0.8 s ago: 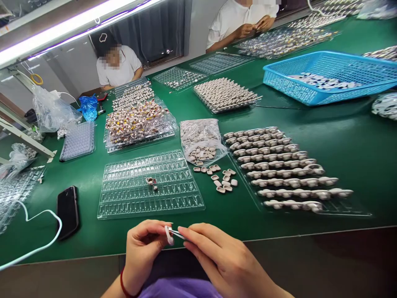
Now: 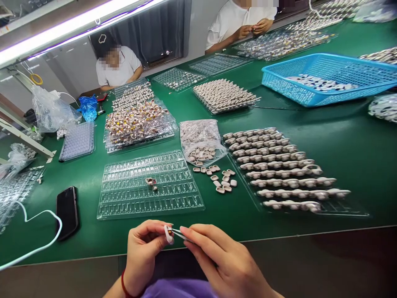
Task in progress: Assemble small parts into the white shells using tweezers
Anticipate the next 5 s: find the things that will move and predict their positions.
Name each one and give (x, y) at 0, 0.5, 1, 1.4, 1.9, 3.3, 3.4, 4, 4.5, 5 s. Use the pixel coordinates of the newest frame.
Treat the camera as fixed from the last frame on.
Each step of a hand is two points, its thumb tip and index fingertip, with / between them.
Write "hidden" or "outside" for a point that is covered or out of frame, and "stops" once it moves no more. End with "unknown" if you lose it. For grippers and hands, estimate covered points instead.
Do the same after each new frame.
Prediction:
white-tipped metal tweezers: (181, 234) (178, 234) (215, 212) (226, 193) (217, 234) (213, 249) (213, 250) (219, 248) (218, 245) (215, 240)
white clip earbud shell: (169, 234) (168, 234) (166, 232) (173, 231) (178, 237) (183, 242) (183, 243) (178, 238) (178, 237) (176, 235)
small white cover cap: (220, 190) (220, 190) (220, 190) (219, 189) (191, 239) hidden hidden (184, 237) (183, 235) (183, 232)
left hand: (172, 237)/(168, 232) (171, 237)/(167, 233) (169, 234)/(163, 230) (176, 233)/(165, 227) (180, 242)/(169, 232) (181, 240)/(183, 237) (180, 240)/(184, 236) (178, 237)/(176, 233) (180, 238)/(176, 232) (179, 236)/(173, 229)
right hand: (193, 241)/(178, 232) (194, 241)/(177, 232) (209, 212)/(200, 204) (220, 190)/(215, 192) (188, 240)/(190, 237) (184, 239)/(181, 242) (184, 239)/(181, 244) (188, 240)/(182, 232) (187, 239)/(182, 233) (186, 235)/(182, 232)

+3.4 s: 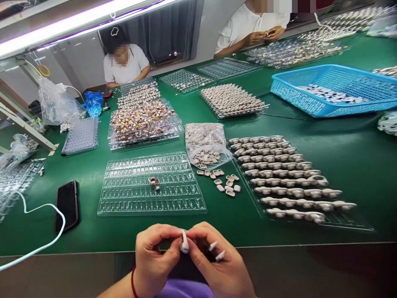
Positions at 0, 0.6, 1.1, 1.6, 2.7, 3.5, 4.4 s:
white-tipped metal tweezers: (216, 252) (222, 250) (222, 247) (220, 242) (212, 237) (216, 240) (219, 245)
white clip earbud shell: (185, 243) (180, 238) (180, 237) (178, 234) (184, 232) (183, 237) (183, 240)
left hand: (181, 239)/(186, 237) (180, 237)/(178, 233) (182, 238)/(178, 232) (182, 235)/(176, 229) (184, 244)/(179, 234) (184, 246)/(177, 238) (184, 248)/(177, 242)
right hand: (186, 239)/(183, 244) (190, 241)/(184, 232) (189, 239)/(184, 233) (189, 235)/(185, 232) (185, 236)/(183, 237) (184, 243)/(182, 244) (182, 246)/(183, 249)

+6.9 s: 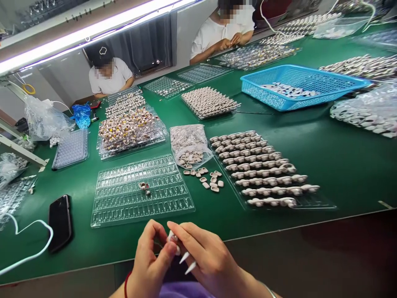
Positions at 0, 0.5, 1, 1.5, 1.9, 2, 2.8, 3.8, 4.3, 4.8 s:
white-tipped metal tweezers: (188, 262) (205, 249) (212, 248) (214, 247) (215, 241) (216, 243) (216, 241) (199, 290) (198, 283) (195, 283)
white clip earbud shell: (173, 243) (176, 244) (178, 243) (182, 244) (186, 257) (187, 260) (187, 246) (178, 264) (180, 258) (180, 258)
left hand: (170, 243)/(167, 242) (172, 232)/(172, 244) (180, 235)/(185, 242) (175, 232)/(186, 245) (182, 245)/(186, 256) (185, 248)/(189, 258) (182, 238)/(191, 250) (184, 265)/(192, 281) (182, 258)/(195, 280) (183, 255)/(194, 272)
right hand: (181, 241)/(165, 225) (182, 245)/(167, 233) (184, 243)/(172, 234) (188, 242)/(174, 237) (187, 256)/(177, 252) (187, 255)/(178, 251) (187, 241)/(174, 237) (194, 266)/(182, 260) (188, 261)/(183, 259) (188, 260)/(188, 276)

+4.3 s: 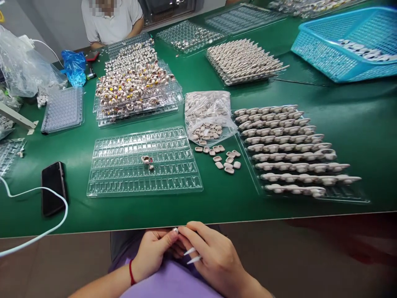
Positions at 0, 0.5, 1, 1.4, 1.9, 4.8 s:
white-tipped metal tweezers: (193, 255) (189, 253) (192, 254) (193, 251) (203, 258) hidden
white clip earbud shell: (176, 231) (176, 230) (175, 231) (175, 230) (177, 235) (343, 188)
left hand: (178, 231)/(188, 248) (180, 228)/(187, 242) (177, 228)/(188, 246) (178, 227)/(187, 246) (180, 238)/(188, 249) (139, 176)/(139, 172)
right hand: (185, 236)/(178, 232) (184, 233)/(182, 246) (183, 233)/(179, 242) (183, 230)/(180, 242) (186, 239)/(177, 232) unknown

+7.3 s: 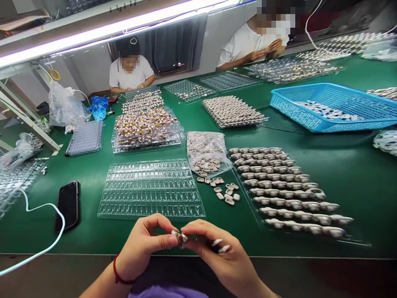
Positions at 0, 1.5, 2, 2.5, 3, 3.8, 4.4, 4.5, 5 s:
white-tipped metal tweezers: (219, 247) (226, 267) (232, 278) (229, 272) (232, 260) (223, 251) (212, 258) (210, 256) (207, 244)
white clip earbud shell with exposed wiring: (180, 238) (188, 247) (190, 256) (193, 268) (195, 265) (187, 243) (179, 236) (180, 235) (184, 238)
left hand: (180, 241)/(175, 238) (189, 255)/(191, 243) (184, 254)/(198, 251) (187, 264)/(202, 268) (188, 261)/(195, 245) (184, 248)/(183, 233) (181, 244)/(174, 235) (181, 244)/(175, 236) (183, 244)/(183, 238)
right hand: (185, 240)/(181, 235) (193, 249)/(192, 250) (195, 259)/(193, 261) (193, 266)/(198, 275) (195, 263)/(201, 267) (195, 238)/(188, 241) (182, 244)/(180, 243) (182, 242)/(178, 240) (186, 242)/(180, 243)

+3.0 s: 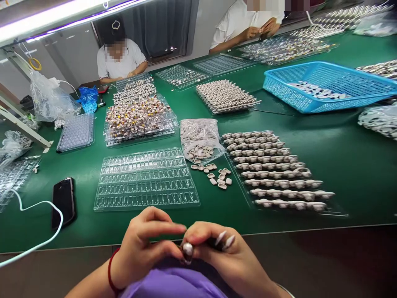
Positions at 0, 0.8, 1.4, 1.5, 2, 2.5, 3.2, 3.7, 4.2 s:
white-tipped metal tweezers: (223, 243) (214, 235) (204, 242) (203, 241) (201, 229) (200, 223) (202, 233) (198, 219) (192, 219)
white clip earbud shell with exposed wiring: (187, 251) (181, 231) (173, 224) (174, 224) (178, 226) (182, 230) (180, 227) (175, 222) (173, 221)
left hand: (181, 247)/(188, 232) (178, 235)/(177, 221) (175, 232)/(169, 224) (175, 231)/(170, 225) (177, 231)/(178, 226) (175, 231)/(183, 231) (173, 230)/(189, 228) (174, 229)/(176, 223) (174, 230)/(174, 226)
right hand: (188, 249)/(194, 252) (188, 225)/(181, 228) (176, 232)/(174, 231) (176, 230)/(172, 228) (181, 229)/(175, 231) (183, 234)/(184, 236) (182, 232)/(183, 228) (177, 231)/(178, 228) (173, 225)/(178, 228)

